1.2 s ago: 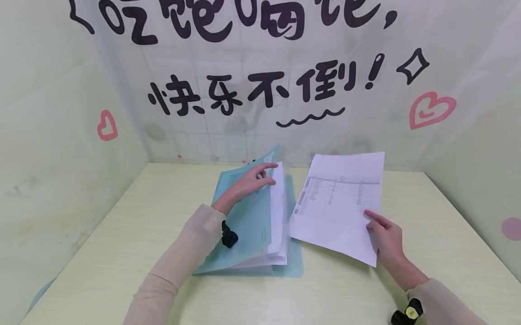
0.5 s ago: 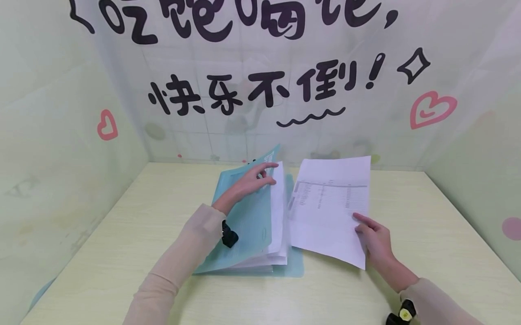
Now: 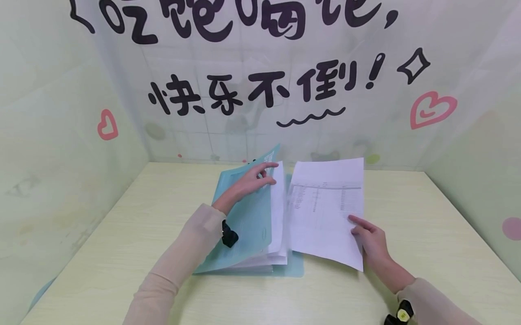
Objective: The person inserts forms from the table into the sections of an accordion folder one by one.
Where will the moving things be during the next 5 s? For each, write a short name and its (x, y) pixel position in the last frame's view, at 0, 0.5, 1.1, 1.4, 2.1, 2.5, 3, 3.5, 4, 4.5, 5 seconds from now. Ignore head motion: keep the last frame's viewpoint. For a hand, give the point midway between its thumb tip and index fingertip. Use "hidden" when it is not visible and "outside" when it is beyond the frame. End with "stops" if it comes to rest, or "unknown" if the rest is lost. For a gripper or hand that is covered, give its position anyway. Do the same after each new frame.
white printed paper form: (326, 210) (317, 214) (309, 216) (306, 217) (302, 219) (297, 221) (297, 223) (296, 222) (291, 221) (288, 223) (287, 224)
right hand: (342, 222) (334, 222) (324, 222) (316, 223) (302, 225) (296, 225) (303, 221) (300, 224) (289, 224) (282, 224) (280, 224)

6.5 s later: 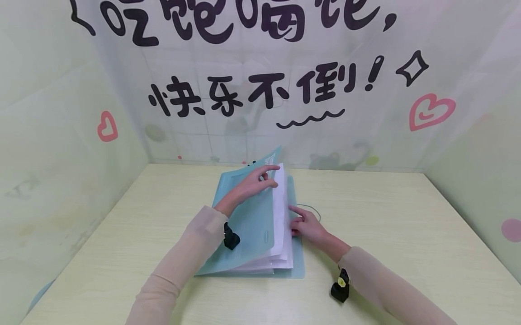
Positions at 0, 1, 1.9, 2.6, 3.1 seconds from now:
left hand: (271, 175) (272, 177) (280, 186) (278, 199) (277, 207)
right hand: (282, 215) (282, 217) (314, 201) (331, 194) (345, 191)

